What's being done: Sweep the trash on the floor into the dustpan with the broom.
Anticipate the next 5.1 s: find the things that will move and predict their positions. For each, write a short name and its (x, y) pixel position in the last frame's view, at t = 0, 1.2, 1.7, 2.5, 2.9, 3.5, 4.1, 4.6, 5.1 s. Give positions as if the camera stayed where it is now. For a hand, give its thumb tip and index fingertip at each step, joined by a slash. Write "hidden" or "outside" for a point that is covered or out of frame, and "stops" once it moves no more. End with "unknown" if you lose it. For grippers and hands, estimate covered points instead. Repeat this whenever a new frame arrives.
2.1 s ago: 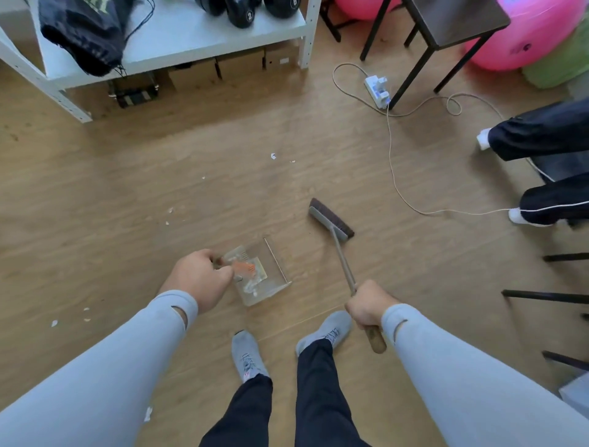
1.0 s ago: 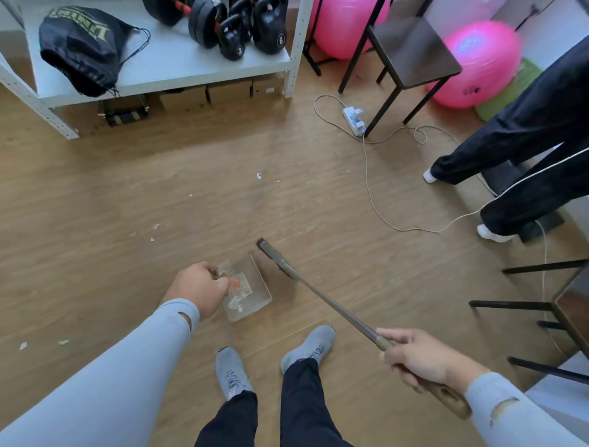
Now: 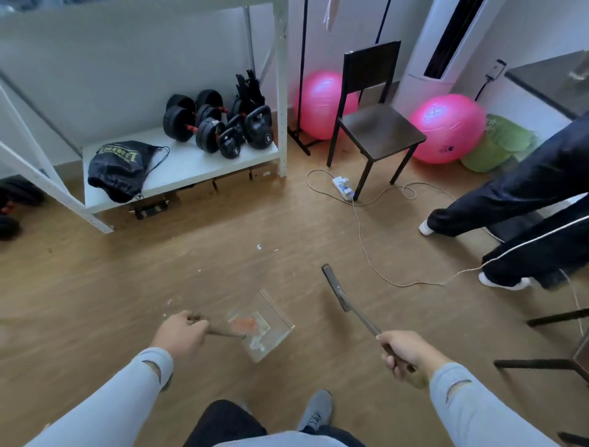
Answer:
brown long-handled broom: (362, 316) (309, 249) (317, 231) (309, 231) (296, 246) (311, 241) (312, 235) (291, 251) (296, 242)
clear long-handled dustpan: (259, 327) (255, 253) (245, 249) (238, 245) (236, 248) (235, 247) (232, 243) stops
left hand: (202, 327)/(202, 329) (221, 257)/(221, 258) (219, 252)/(219, 251) (221, 247)/(221, 248) (220, 249)/(220, 250) (218, 248)/(219, 250) (217, 245)/(218, 247) stops
right hand: (380, 345)/(385, 350) (316, 274)/(314, 277) (339, 249)/(335, 244) (337, 244)/(331, 240) (331, 249)/(326, 248) (337, 250)/(336, 248) (342, 239)/(341, 238) (328, 250)/(327, 251) (325, 242)/(323, 244)

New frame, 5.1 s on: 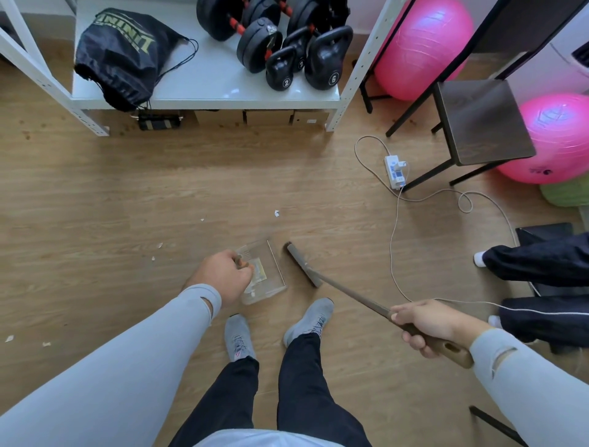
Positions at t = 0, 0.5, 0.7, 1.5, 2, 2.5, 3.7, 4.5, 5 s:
brown long-handled broom: (350, 293) (350, 266) (331, 300) (334, 302) (401, 288) (395, 280) (388, 287) (347, 160) (353, 180)
clear long-handled dustpan: (259, 272) (259, 271) (258, 272) (262, 276) (260, 282) (313, 265) (301, 264) (273, 196) (269, 196)
left hand: (241, 267)/(243, 270) (243, 269)/(242, 271) (242, 268)/(241, 270) (245, 269)/(243, 270) (237, 274)/(238, 277) (290, 260)/(289, 256) (278, 265)/(280, 261) (251, 207)/(251, 213) (239, 202)/(241, 206)
right hand: (396, 321)/(388, 314) (374, 309)/(364, 300) (368, 336)/(357, 323) (387, 341)/(377, 333) (424, 326)/(418, 316) (406, 328)/(397, 327) (444, 332)/(432, 325) (374, 188)/(365, 189) (417, 183)/(403, 181)

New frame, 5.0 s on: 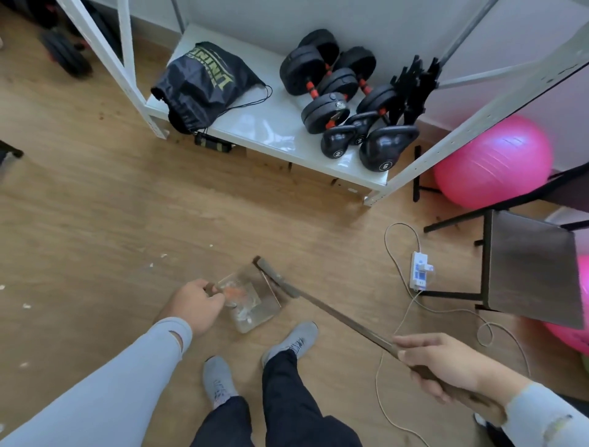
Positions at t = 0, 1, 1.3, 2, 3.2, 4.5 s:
brown long-handled broom: (342, 318) (248, 328) (226, 300) (205, 291) (255, 278) (149, 440)
clear long-handled dustpan: (249, 299) (141, 377) (105, 373) (111, 327) (109, 350) (59, 424)
left hand: (217, 294)/(216, 300) (91, 396)/(81, 412) (72, 390)/(53, 406) (80, 349)/(73, 362) (48, 391)/(52, 392) (42, 418)/(39, 423)
right hand: (406, 363)/(394, 348) (290, 378)/(291, 355) (265, 338)/(261, 318) (249, 316)/(248, 315) (286, 305)/(286, 301) outside

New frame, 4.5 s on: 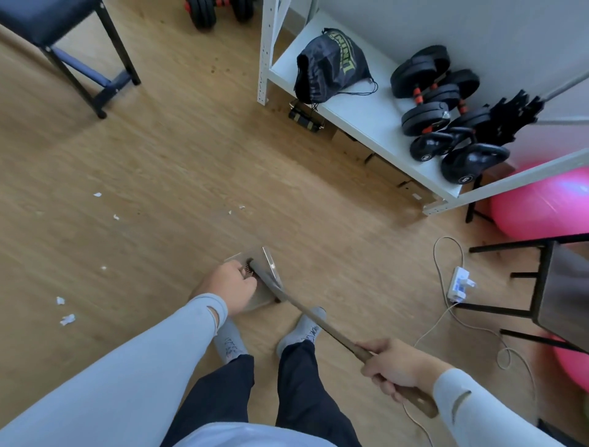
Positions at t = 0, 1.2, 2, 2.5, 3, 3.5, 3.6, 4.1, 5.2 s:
brown long-handled broom: (319, 322) (293, 287) (278, 189) (263, 218) (252, 227) (298, 155) (300, 141) (271, 224) (209, 376)
clear long-handled dustpan: (260, 287) (196, 287) (190, 223) (179, 228) (177, 231) (177, 215) (183, 210) (184, 221) (110, 412)
left hand: (249, 278)/(244, 282) (145, 299)/(144, 310) (142, 232)/(146, 238) (142, 227)/(143, 234) (140, 229)/(137, 234) (143, 231)/(144, 239) (145, 233)/(148, 235) (144, 230)/(145, 237) outside
right hand: (374, 380)/(355, 359) (360, 327)/(340, 306) (300, 217)/(297, 219) (324, 228)/(308, 219) (292, 251)/(282, 249) (337, 175)/(328, 167) (328, 161)/(322, 156) (317, 240)/(301, 238) (263, 399)/(247, 397)

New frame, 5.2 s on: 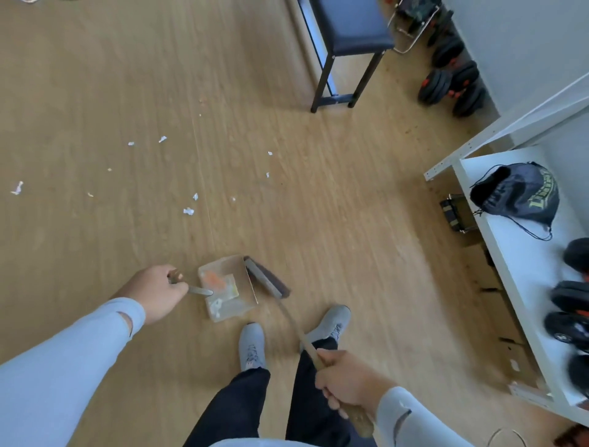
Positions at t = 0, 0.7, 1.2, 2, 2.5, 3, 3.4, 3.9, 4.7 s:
brown long-handled broom: (297, 329) (279, 326) (365, 338) outside (250, 434) (330, 322) (348, 231) (329, 139) (301, 110)
clear long-handled dustpan: (227, 288) (207, 297) (207, 349) outside outside (148, 316) (194, 229) (201, 171) (234, 135)
left hand: (178, 285)/(176, 293) (163, 293)/(162, 301) (91, 378)/(100, 382) outside outside (51, 333)/(55, 342) (113, 242)/(116, 251) (135, 180)/(136, 188) (188, 167)/(189, 165)
right hand: (327, 385)/(311, 372) (323, 380)/(313, 368) (399, 393)/(392, 388) outside outside (350, 373)/(344, 367) (374, 272)/(366, 272) (356, 170)/(350, 175) (339, 130)/(329, 139)

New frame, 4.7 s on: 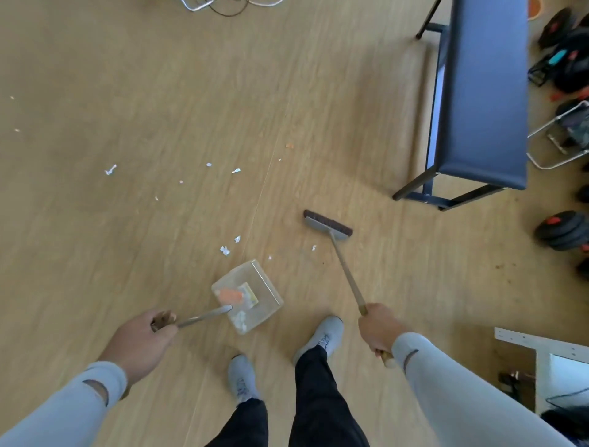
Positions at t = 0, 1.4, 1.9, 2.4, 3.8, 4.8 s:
brown long-handled broom: (347, 272) (357, 393) (268, 397) (305, 385) (239, 428) (235, 407)
clear long-handled dustpan: (247, 296) (178, 362) (210, 350) (193, 350) (177, 377) (165, 383)
left hand: (172, 333)/(174, 331) (132, 364)/(133, 358) (189, 338)/(185, 337) (179, 344)/(176, 349) (138, 379)/(142, 369) (138, 379)/(135, 377)
right hand: (376, 329)/(362, 325) outside outside outside/(338, 444) outside outside

